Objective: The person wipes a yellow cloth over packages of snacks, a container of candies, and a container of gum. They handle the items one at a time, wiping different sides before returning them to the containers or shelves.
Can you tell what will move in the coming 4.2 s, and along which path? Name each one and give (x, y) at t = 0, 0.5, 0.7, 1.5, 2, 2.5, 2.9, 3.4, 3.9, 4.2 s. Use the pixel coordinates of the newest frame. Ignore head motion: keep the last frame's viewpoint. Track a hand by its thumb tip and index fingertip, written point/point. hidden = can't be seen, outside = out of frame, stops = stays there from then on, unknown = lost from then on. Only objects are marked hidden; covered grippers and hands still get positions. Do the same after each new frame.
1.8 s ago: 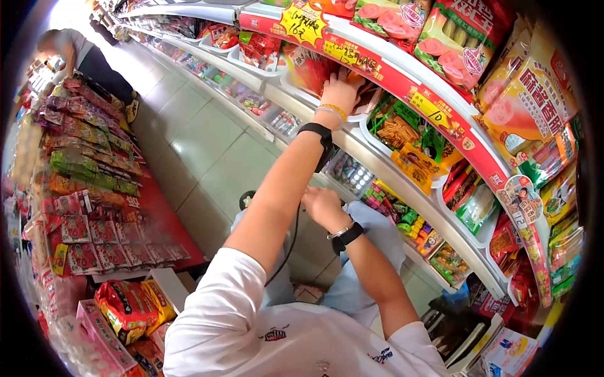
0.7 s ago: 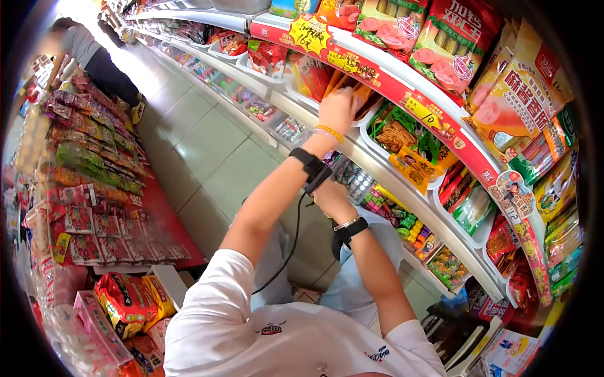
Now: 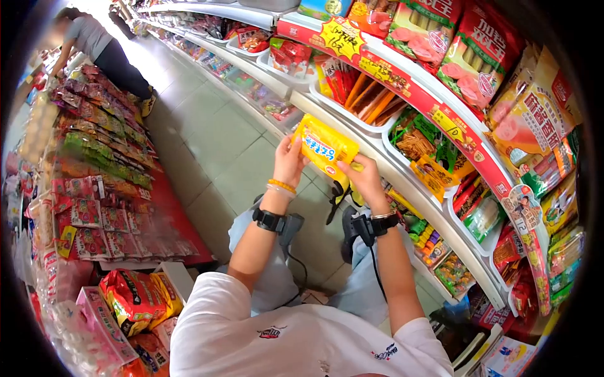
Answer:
yellow cloth with black trim: (347, 191) (351, 175) (352, 167) (332, 188) (356, 166) (367, 160) (369, 166) (381, 158) (301, 167) (315, 139)
yellow snack packet with clear back: (327, 148) (299, 157) (302, 159) (281, 159) (247, 156) (237, 170) (251, 165) (261, 157) (294, 145) (309, 168)
left hand: (298, 137)/(303, 135) (279, 132)/(295, 118) (282, 134)/(299, 119) (255, 136)/(273, 117) (216, 148)/(238, 131) (203, 164)/(221, 150) (225, 153)/(235, 139) (242, 148)/(256, 127) (289, 152)/(307, 142) (296, 147)/(311, 140)
right hand: (340, 163)/(339, 161) (313, 186)/(305, 171) (353, 156)/(361, 142) (336, 182)/(323, 174) (382, 153)/(374, 146) (391, 158)/(382, 147) (392, 158)/(381, 148) (407, 157)/(397, 144) (292, 193)/(282, 161) (316, 151)/(314, 129)

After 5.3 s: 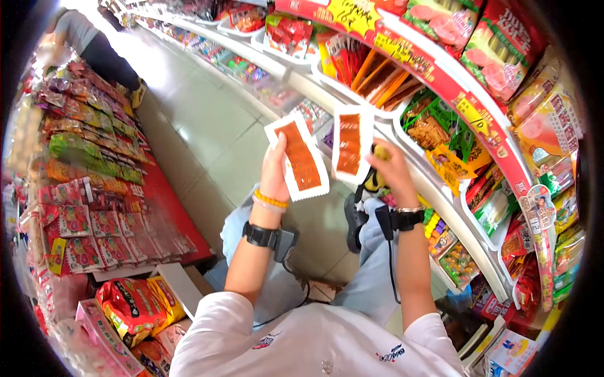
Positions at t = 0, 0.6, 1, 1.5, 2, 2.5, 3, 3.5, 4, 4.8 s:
yellow cloth with black trim: (377, 168) (341, 180) (355, 170) (354, 169) (422, 134) (325, 163) (370, 174) (358, 194) (369, 90) (379, 103)
yellow snack packet with clear back: (351, 143) (331, 156) (346, 154) (342, 131) (333, 153) (306, 132) (312, 133) (367, 147) (360, 63) (363, 66)
yellow snack packet with clear back: (298, 156) (325, 152) (320, 151) (323, 155) (329, 153) (303, 133) (311, 134) (364, 147) (358, 62) hidden
left hand: (282, 133)/(299, 120) (321, 140)/(327, 135) (315, 145)/(326, 134) (306, 143)/(326, 132) (327, 145)/(317, 125) (286, 154)/(312, 141) (304, 124)/(312, 111) (347, 141)/(363, 129) (297, 124)/(301, 106) (308, 130)/(308, 107)
right hand: (365, 156)/(367, 144) (332, 172)/(336, 151) (346, 167)/(352, 150) (345, 171)/(346, 146) (409, 137)/(448, 122) (316, 187)/(296, 175) (375, 154)/(368, 143) (350, 159)/(356, 157) (369, 56)/(375, 51) (369, 67)/(387, 71)

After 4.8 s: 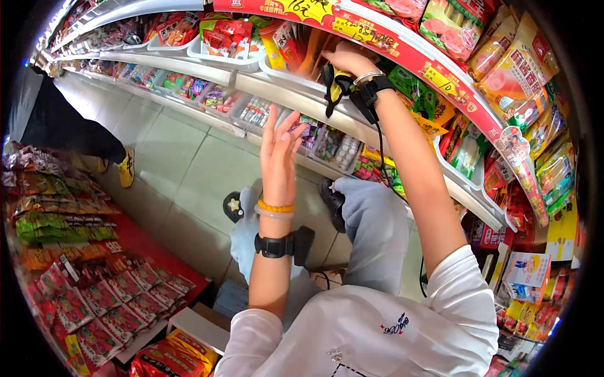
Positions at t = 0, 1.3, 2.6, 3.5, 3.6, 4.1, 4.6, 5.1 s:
yellow cloth with black trim: (337, 85) (326, 182) (355, 157) (370, 94) (377, 95) (370, 99) (352, 172) (355, 174)
yellow snack packet with clear back: hidden (281, 146) (268, 149) (312, 72) (309, 70) (303, 78) (330, 70) (330, 70)
left hand: (287, 132)/(276, 107) (235, 142)/(256, 102) (234, 144)/(253, 126) (238, 133)/(252, 110) (237, 133)/(251, 109) (247, 129)/(256, 105) (293, 108)/(277, 89) (342, 63)/(326, 49)
right hand: (320, 52)/(338, 52) (300, 149)/(298, 153) (310, 168)/(298, 151) (320, 79)/(322, 72) (326, 74)/(326, 71) (327, 88)/(328, 89) (316, 186)/(318, 187) (322, 189)/(322, 190)

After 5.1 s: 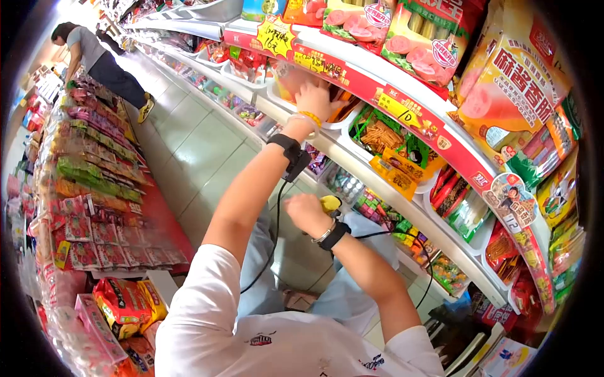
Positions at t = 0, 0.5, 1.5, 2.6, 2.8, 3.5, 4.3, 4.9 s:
yellow cloth with black trim: (329, 204) (334, 204) (328, 204) (335, 199) (330, 197) (295, 197) (295, 177) (240, 149)
yellow snack packet with clear back: hidden hidden hidden hidden hidden (288, 134) (238, 166) (245, 185)
left hand: (341, 95)/(327, 80) (355, 95)/(339, 73) (342, 77)/(341, 63) (359, 93)/(356, 72) (347, 93)/(338, 90) (252, 130)/(262, 124) (221, 151)/(246, 138) (228, 154)/(249, 146)
right hand: (292, 209)/(292, 210) (298, 211)/(298, 212) (292, 210)/(293, 211) (300, 205)/(300, 207) (295, 202)/(296, 205) (285, 156)/(281, 153) (261, 190)/(246, 168) (237, 162)/(237, 136)

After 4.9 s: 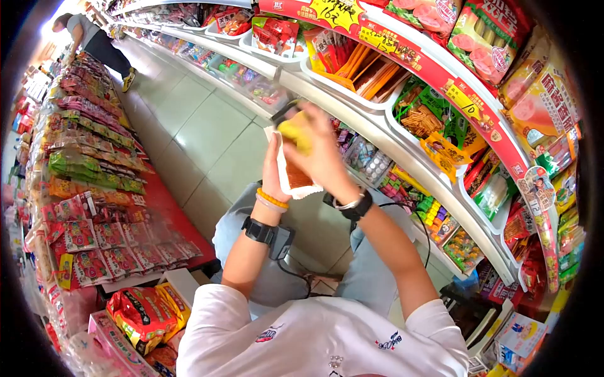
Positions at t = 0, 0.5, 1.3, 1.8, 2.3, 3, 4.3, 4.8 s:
yellow cloth with black trim: (294, 127) (272, 183) (313, 187) (346, 161) (329, 196) (330, 201) (334, 132) (303, 150)
yellow snack packet with clear back: (294, 168) (256, 143) (291, 139) (350, 106) (275, 129) (270, 136) hidden hidden
yellow snack packet with clear back: hidden hidden (262, 130) (277, 139) (300, 147) (302, 148) (314, 159) (311, 179)
left hand: (273, 133)/(298, 124) (231, 132)/(264, 116) (269, 132)/(282, 117) (260, 129)/(272, 120) (284, 131)/(292, 123) (253, 130)/(302, 113) (287, 133)/(323, 130) (290, 141)/(314, 135)
right hand: (290, 142)/(292, 112) (281, 197)/(271, 197) (303, 157)/(303, 154) (347, 131)/(344, 129) (315, 162)/(310, 159) (313, 167)/(303, 158) (338, 145)/(344, 113) (305, 170)/(293, 142)

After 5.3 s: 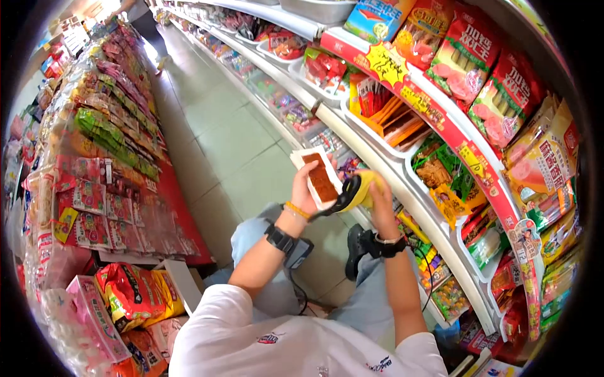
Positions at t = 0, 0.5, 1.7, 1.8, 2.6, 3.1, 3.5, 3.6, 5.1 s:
yellow cloth with black trim: (359, 190) (356, 229) (384, 148) (385, 148) (380, 143) (394, 155) (390, 146) (394, 147) (393, 152)
yellow snack packet with clear back: (320, 177) (340, 191) (399, 116) (403, 119) (406, 122) (411, 125) hidden hidden hidden
left hand: (314, 161)/(326, 153) (342, 177)/(357, 167) (324, 164)/(320, 146) (325, 165)/(322, 146) (338, 171)/(334, 150) (333, 168)/(330, 147) (337, 169)/(334, 148) (337, 167)/(335, 147) (400, 126)/(395, 112)
right hand: (370, 180)/(358, 174) (344, 207)/(340, 198) (398, 120)/(414, 116) (398, 126)/(409, 121) (387, 123)/(391, 127) (401, 128)/(408, 134) (392, 113)/(388, 104) (382, 110)/(373, 102) (408, 121)/(414, 122)

